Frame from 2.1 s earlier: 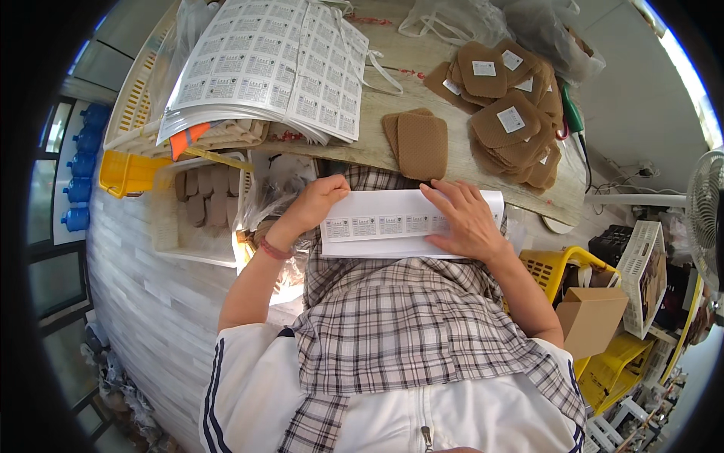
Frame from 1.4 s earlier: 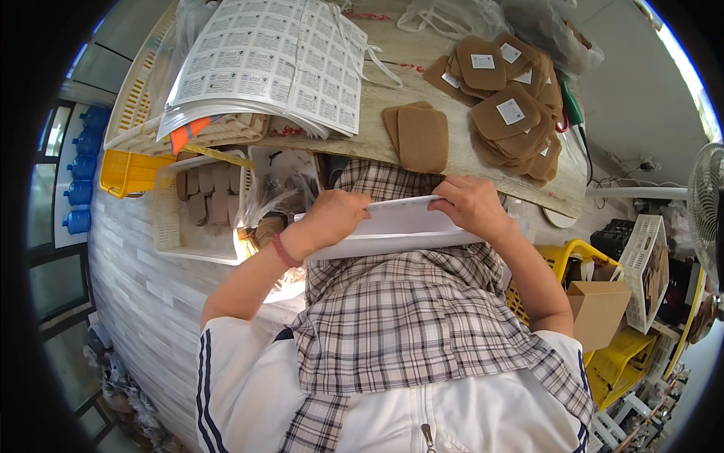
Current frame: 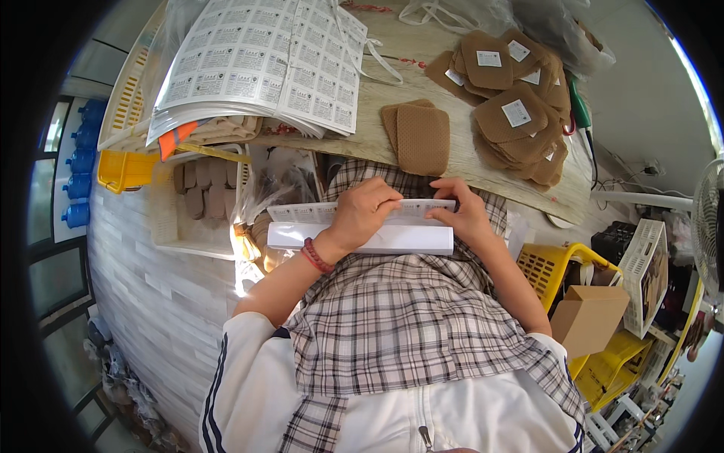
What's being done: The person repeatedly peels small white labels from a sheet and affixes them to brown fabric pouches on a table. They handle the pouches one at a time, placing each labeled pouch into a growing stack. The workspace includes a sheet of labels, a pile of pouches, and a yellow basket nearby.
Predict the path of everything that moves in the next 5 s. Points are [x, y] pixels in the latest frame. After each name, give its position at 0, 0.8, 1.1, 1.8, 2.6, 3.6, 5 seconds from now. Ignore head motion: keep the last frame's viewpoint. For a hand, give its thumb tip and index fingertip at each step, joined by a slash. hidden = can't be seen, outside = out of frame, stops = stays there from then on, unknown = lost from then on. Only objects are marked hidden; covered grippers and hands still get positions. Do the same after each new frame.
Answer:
folded white label sheet: [362, 228] [358, 227] [359, 226] [359, 228] [351, 211] [351, 206] [352, 204]
small white label: hidden [426, 205] [427, 204] [425, 204] [432, 136] [428, 140] [425, 132]
left hand: [396, 206]/[397, 199] [406, 201]/[406, 198] [406, 200]/[404, 198] [403, 199]/[401, 197] [409, 186]/[407, 184] [408, 184]/[406, 183] [413, 179]/[409, 177]
right hand: [427, 210]/[433, 194] [440, 202]/[443, 194] [448, 201]/[447, 191] [447, 207]/[446, 202] [444, 128]/[445, 130] [440, 132]/[442, 132] [435, 125]/[439, 125]

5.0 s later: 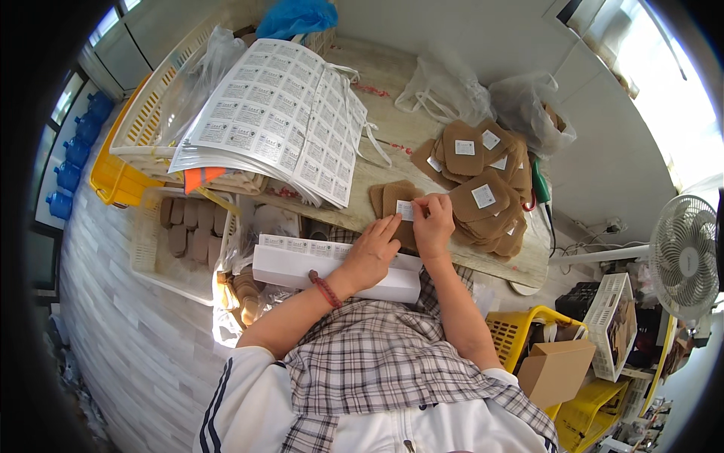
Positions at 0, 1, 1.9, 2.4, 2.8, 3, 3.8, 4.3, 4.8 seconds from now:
brown fabric pouch: [403, 214] [499, 198] stops
small white label: [406, 211] [505, 196] stops
small white label: hidden hidden [397, 263] [422, 210] [412, 214] stops
right hand: [414, 204]/[419, 205] [497, 203]/[525, 188] [411, 271]/[409, 267] [432, 205]/[432, 208] [420, 206]/[422, 208] [420, 206]/[423, 208] [409, 212]/[423, 199] [419, 207]/[429, 191] [413, 202]/[427, 196]

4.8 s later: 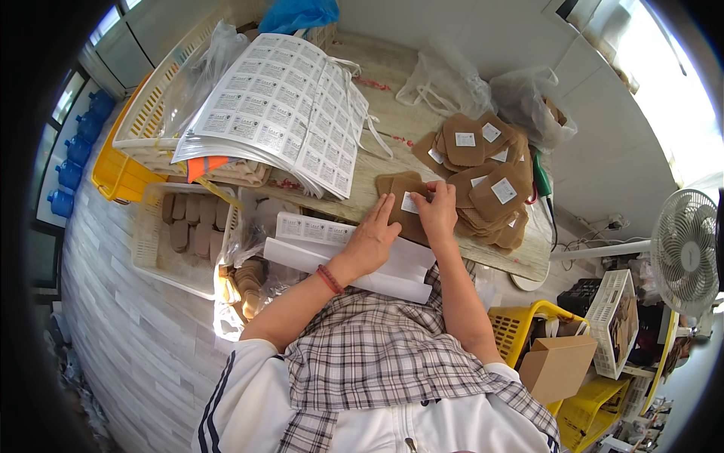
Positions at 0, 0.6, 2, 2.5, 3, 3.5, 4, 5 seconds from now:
folded white label sheet: [351, 257] [364, 255] [374, 270] [374, 270] [375, 263] [363, 264] stops
brown fabric pouch: [411, 207] [497, 188] stops
small white label: [412, 203] [502, 184] stops
small white label: hidden hidden [404, 254] [403, 253] [451, 235] [415, 209] [411, 213] [410, 214]
left hand: [392, 235]/[390, 234] [403, 237]/[400, 232] [395, 247]/[394, 245] [394, 245]/[392, 244] [404, 243]/[403, 241] [388, 240]/[387, 237] stops
right hand: [415, 194]/[429, 189] [507, 178]/[528, 163] [417, 257]/[419, 254] [418, 259]/[417, 257] [463, 233]/[462, 233] [425, 204]/[425, 205] [421, 205]/[422, 207] [418, 211]/[423, 196]

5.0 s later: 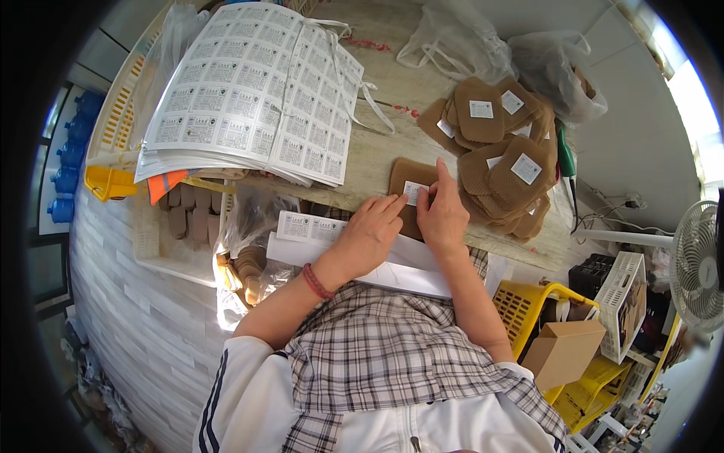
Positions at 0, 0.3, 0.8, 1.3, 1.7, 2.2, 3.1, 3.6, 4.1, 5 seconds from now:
folded white label sheet: [362, 256] [362, 252] [363, 250] [365, 250] [373, 253] [379, 267] [374, 258] [373, 258] [376, 259] [375, 253]
brown fabric pouch: [414, 197] [414, 197] [414, 197] [426, 194] [533, 162] stops
small white label: [416, 194] [415, 192] [416, 189] [428, 183] [540, 155] stops
small white label: hidden hidden hidden hidden hidden [395, 249] [384, 244] [381, 247] [434, 207] [416, 191]
left hand: [392, 230]/[393, 226] [394, 229]/[391, 226] [394, 226]/[392, 225] [394, 227]/[389, 227] [396, 225]/[393, 224] [382, 245]/[386, 236] [374, 235]/[375, 228] [364, 236]/[365, 228] [378, 233]/[376, 230] [387, 227]/[389, 222]
right hand: [426, 192]/[430, 175] [434, 189]/[439, 171] [431, 186]/[434, 183] [434, 184]/[456, 153] [551, 163]/[580, 148] [416, 247]/[414, 238] [404, 244]/[407, 238] [399, 248]/[400, 243] [451, 211]/[451, 211] [430, 187]/[431, 188]

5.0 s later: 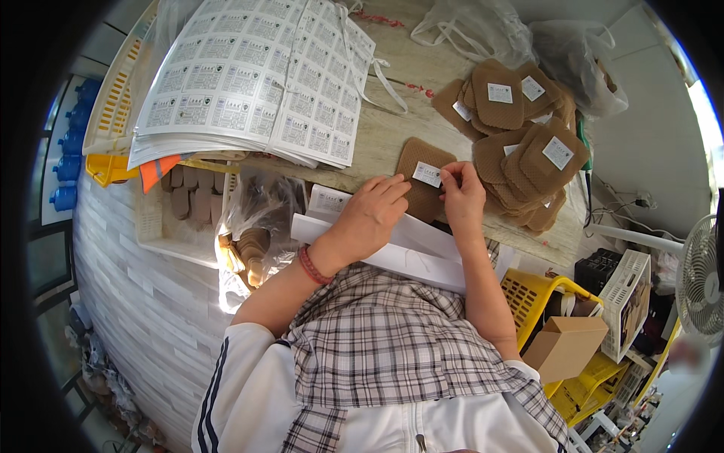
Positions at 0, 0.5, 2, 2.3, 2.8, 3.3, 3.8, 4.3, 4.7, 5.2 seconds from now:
folded white label sheet: [382, 239] [383, 237] [384, 232] [392, 235] [414, 250] [413, 260] [409, 255] [411, 244] stops
brown fabric pouch: [425, 179] [425, 179] [425, 179] [442, 173] [537, 150] stops
small white label: [428, 174] [428, 174] [424, 169] [447, 161] [540, 145] stops
small white label: hidden hidden hidden hidden hidden [398, 229] [399, 234] [425, 172] stops
left hand: [396, 213]/[398, 207] [398, 213]/[399, 208] [400, 203]/[397, 202] [401, 206]/[398, 202] [409, 220]/[412, 212] [384, 219]/[386, 215] [381, 213]/[385, 209] [394, 209]/[394, 204] stops
right hand: [443, 171]/[444, 172] [442, 173]/[446, 174] [433, 171]/[450, 149] [459, 160]/[484, 135] [420, 226]/[429, 208] [420, 236]/[417, 232] [409, 254]/[413, 251] [441, 171]/[442, 173] stops

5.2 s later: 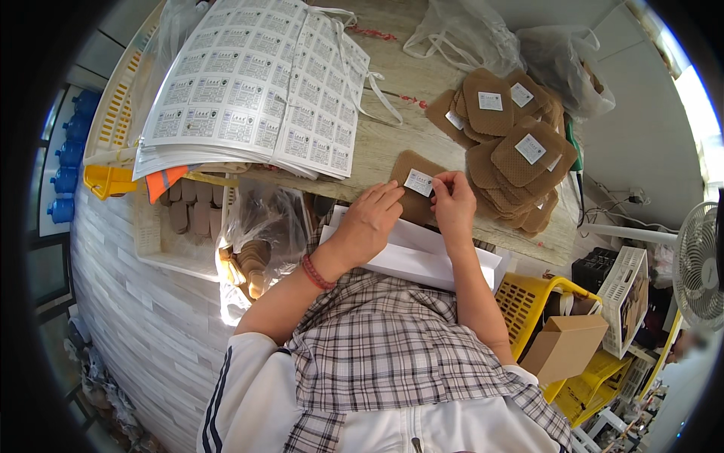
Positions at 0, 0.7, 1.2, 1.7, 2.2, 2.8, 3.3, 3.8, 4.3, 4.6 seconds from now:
brown fabric pouch: [417, 187] [417, 187] [417, 187] [417, 187] [415, 184] [537, 145] stops
small white label: [420, 182] [418, 184] [416, 184] [417, 183] [418, 178] [482, 157] [536, 142] stops
left hand: [390, 216]/[392, 212] [390, 217]/[391, 214] [390, 217]/[391, 214] [392, 215]/[392, 213] [393, 214]/[392, 211] [382, 252]/[392, 240] [387, 256]/[397, 234] [300, 246]/[297, 234] [254, 263]/[252, 246] [264, 262]/[249, 230]
right hand: [435, 179]/[436, 182] [433, 182]/[435, 183] [428, 188]/[435, 178] [441, 179]/[447, 161] [434, 172]/[442, 168] [493, 139]/[514, 111] [499, 181]/[522, 150] [428, 224]/[426, 204] [435, 214]/[430, 202] [438, 214]/[432, 202]

